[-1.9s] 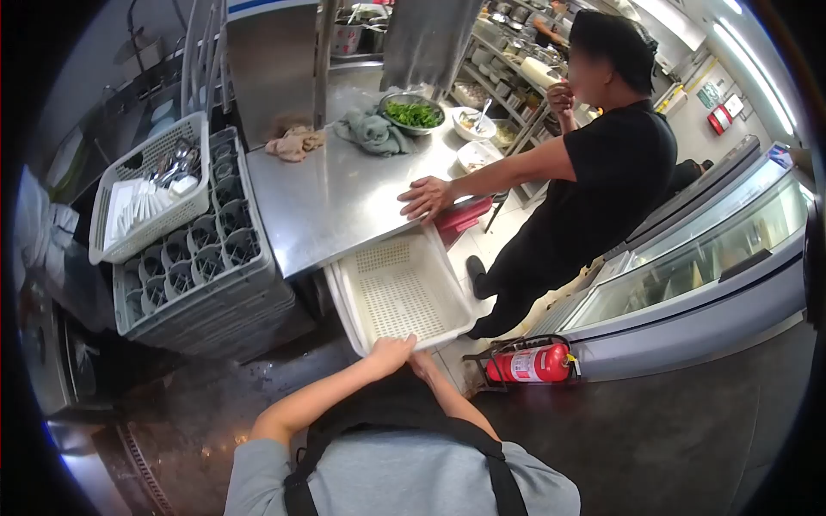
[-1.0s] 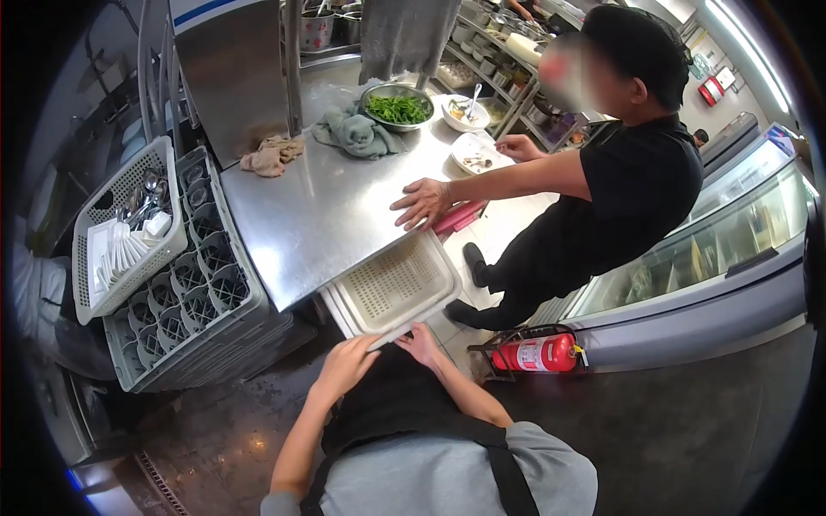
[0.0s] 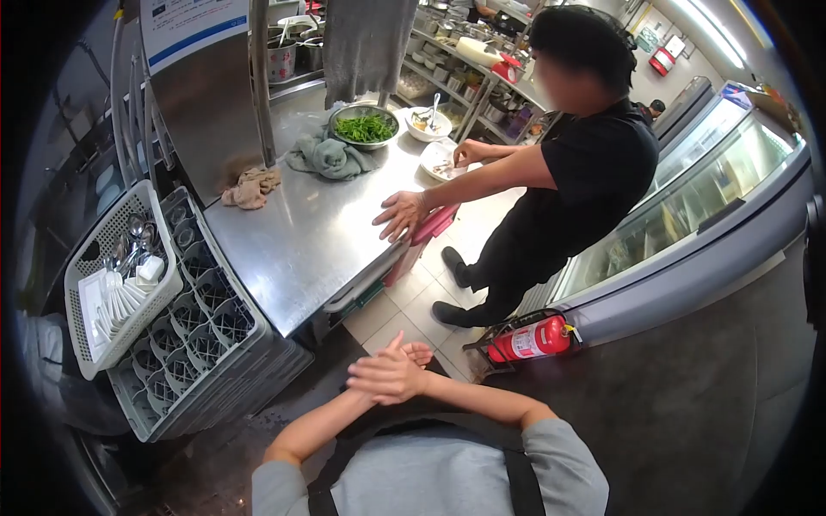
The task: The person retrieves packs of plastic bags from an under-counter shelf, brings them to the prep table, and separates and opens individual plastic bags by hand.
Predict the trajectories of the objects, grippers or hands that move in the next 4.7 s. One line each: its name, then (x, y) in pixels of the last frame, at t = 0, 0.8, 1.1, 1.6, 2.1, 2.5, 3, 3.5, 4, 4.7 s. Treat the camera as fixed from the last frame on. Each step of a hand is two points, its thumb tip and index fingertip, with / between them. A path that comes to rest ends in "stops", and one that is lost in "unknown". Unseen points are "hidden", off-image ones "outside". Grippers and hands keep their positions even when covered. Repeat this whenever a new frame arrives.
left hand: (386, 344)/(420, 341) (433, 354)/(450, 361) (479, 375)/(476, 365) (556, 343)/(558, 327) (579, 291)/(583, 282) (621, 235)/(626, 215) (615, 207)/(615, 186) (610, 212)/(616, 202) (595, 206)/(596, 200) (577, 184)/(574, 183)
right hand: (373, 404)/(355, 377) (477, 355)/(448, 347) (576, 343)/(562, 329) (612, 305)/(606, 297) (585, 245)/(611, 237) (597, 243)/(601, 228) (648, 222)/(651, 214) (647, 227)/(646, 224) (588, 232)/(589, 233) (554, 258)/(553, 260)

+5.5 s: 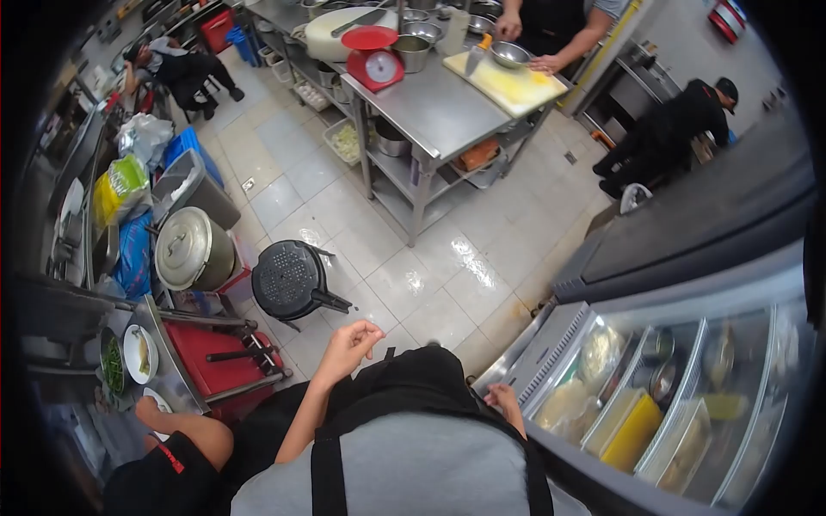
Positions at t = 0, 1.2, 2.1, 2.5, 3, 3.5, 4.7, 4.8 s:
left hand: (379, 336)/(379, 339) (270, 272)/(272, 269) (244, 123)/(247, 124) (211, 103)/(212, 105) (197, 86)/(200, 86) (193, 53)/(195, 51) outside outside
right hand: (489, 387)/(486, 388) (416, 183)/(408, 188) (312, 76)/(314, 82) (261, 66)/(265, 68) (230, 57)/(228, 62) (209, 37)/(207, 38) (230, 9)/(231, 11) (231, 8)/(232, 9)

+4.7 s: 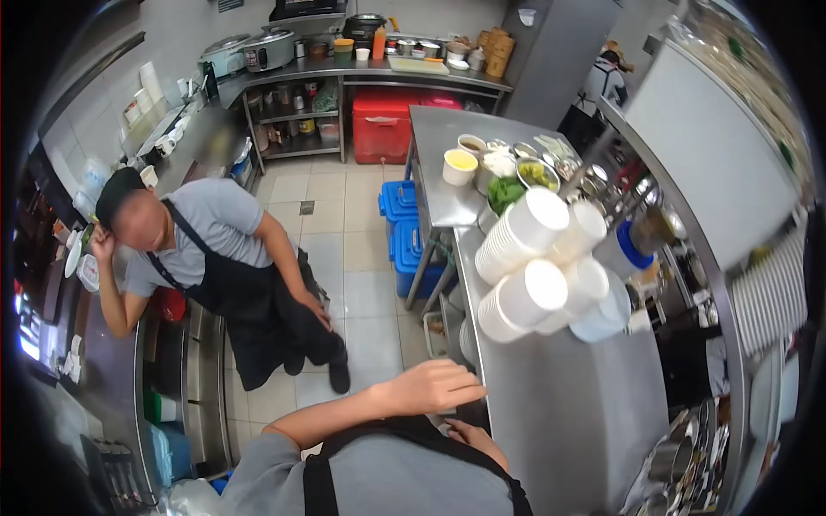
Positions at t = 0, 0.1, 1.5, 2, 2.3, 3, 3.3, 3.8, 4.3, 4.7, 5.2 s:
left hand: (461, 397)/(482, 390) (455, 353)/(468, 343) (290, 135)/(284, 135) (258, 171)/(259, 175) (239, 171)/(238, 178) (214, 207)/(214, 205) (212, 206)/(213, 205) (228, 204)/(224, 209) (237, 203)/(231, 200) (235, 205)/(228, 207) (229, 197)/(227, 201)
right hand: (449, 434)/(449, 421) (451, 379)/(451, 369) (319, 128)/(318, 130) (280, 164)/(280, 168) (258, 182)/(260, 185) (224, 184)/(220, 190) (226, 191)/(223, 195) (249, 183)/(247, 189) (249, 187)/(248, 190) (236, 189)/(238, 189) (227, 180)/(230, 179)

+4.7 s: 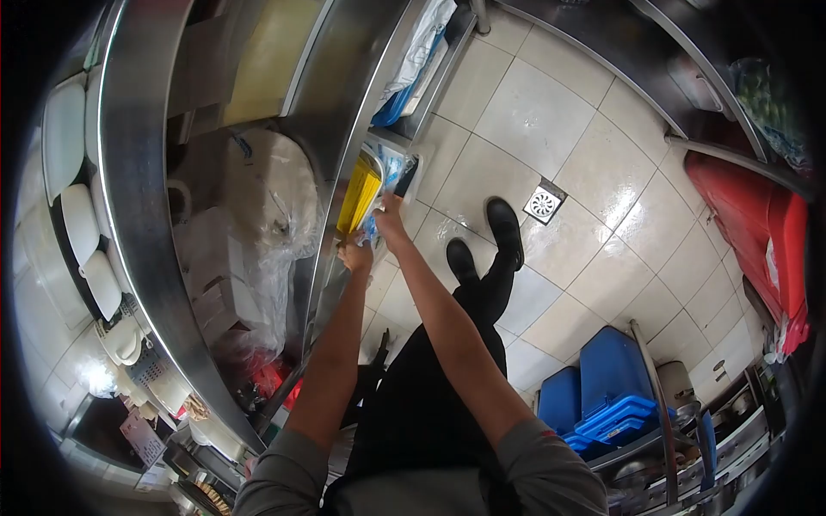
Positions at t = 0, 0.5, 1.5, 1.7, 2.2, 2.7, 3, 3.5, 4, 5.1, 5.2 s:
pack of plastic bags with green label: (383, 188) (383, 188) (372, 198) (369, 204) (348, 228) outside outside outside outside outside outside
left hand: (370, 242)/(354, 230) (351, 232)/(348, 219) (365, 247)/(363, 229) (367, 255)/(362, 242) (361, 269)/(349, 259) outside outside outside outside outside outside
right hand: (373, 213)/(381, 190) (338, 232)/(351, 194) (372, 216)/(371, 213) (370, 218)/(371, 215) (388, 198)/(382, 179) (320, 507)/(290, 450) outside outside outside outside outside

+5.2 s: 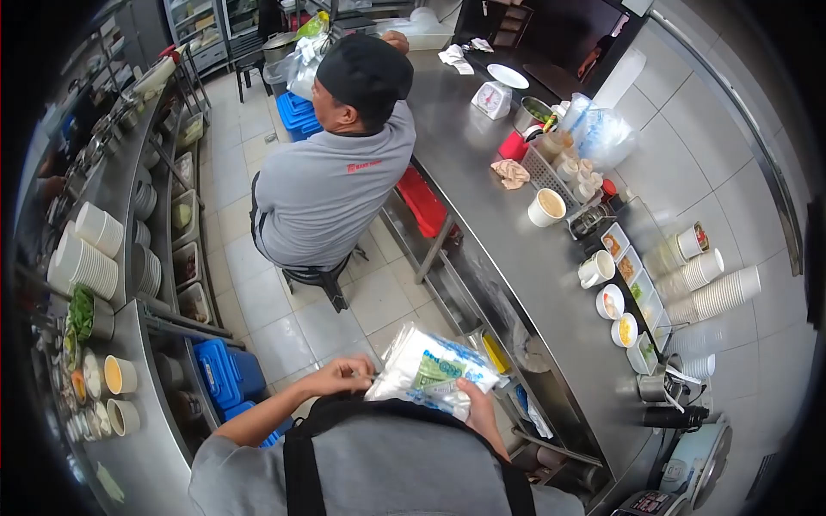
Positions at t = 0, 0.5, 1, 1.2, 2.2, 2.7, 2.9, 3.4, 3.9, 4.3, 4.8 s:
pack of plastic bags with green label: (435, 373) (509, 311) (501, 299) (502, 304) (495, 312) (499, 306) (497, 306) (509, 308) (507, 235) (508, 228) (508, 228)
bunch of white bag packs with blue print: (407, 360) (497, 294) (491, 285) (494, 291) (480, 307) (467, 317) (459, 313) (444, 311) (420, 325) (461, 376) (421, 433)
thin clear plastic tie strip: (370, 378) (465, 331) hidden hidden hidden hidden hidden hidden hidden hidden hidden
left hand: (370, 382)/(355, 380) (458, 357)/(454, 349) (485, 295)/(481, 277) (483, 313)/(478, 295) (485, 339)/(481, 321) (475, 343)/(466, 320) (467, 341)/(458, 318) (437, 341)/(435, 317) (393, 348)/(395, 327) (422, 378)/(429, 366) (374, 429)/(389, 439)
right hand: (457, 380)/(451, 367) (549, 310)/(530, 301) (539, 299)/(523, 290) (542, 299)/(521, 294) (544, 301)/(543, 285) (560, 288)/(546, 282) (560, 287)/(540, 280) (572, 289)/(552, 284) (556, 239)/(541, 236) (479, 362)/(467, 332) (431, 434)/(423, 423)

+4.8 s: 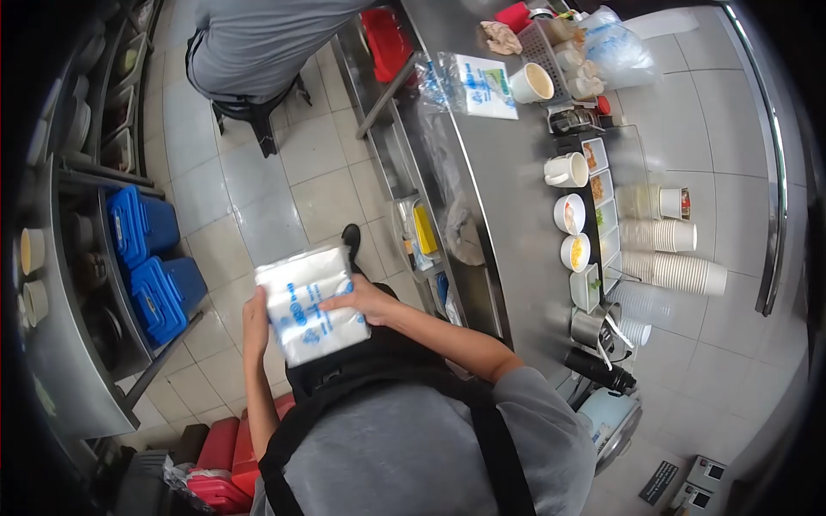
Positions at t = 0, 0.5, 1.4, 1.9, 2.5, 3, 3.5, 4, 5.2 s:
pack of plastic bags with green label: (481, 86) (481, 86) (481, 86) (481, 86) (481, 86) (481, 86) (481, 86) (481, 86) (501, 99)
bunch of white bag packs with blue print: (312, 303) (405, 230) (404, 215) (404, 215) (409, 233) hidden hidden hidden hidden
thin clear plastic tie strip: hidden (297, 315) (312, 299) (305, 297) (308, 273) (334, 246) (330, 253) hidden hidden
left hand: (258, 289)/(277, 305) (325, 321)/(318, 329) (336, 309)/(330, 319) (329, 307)/(324, 315) (331, 283)/(324, 292) (353, 259)/(346, 263) (338, 271)/(347, 271) (407, 106)/(429, 85) (530, 111)/(513, 112)
right hand: (323, 307)/(317, 289) (406, 242)/(421, 232) (405, 218)/(413, 212) (398, 216)/(407, 202) (398, 252)/(396, 248) (429, 239)/(427, 236) (407, 235)/(410, 233) (421, 232)/(412, 236) (536, 116)/(539, 115)

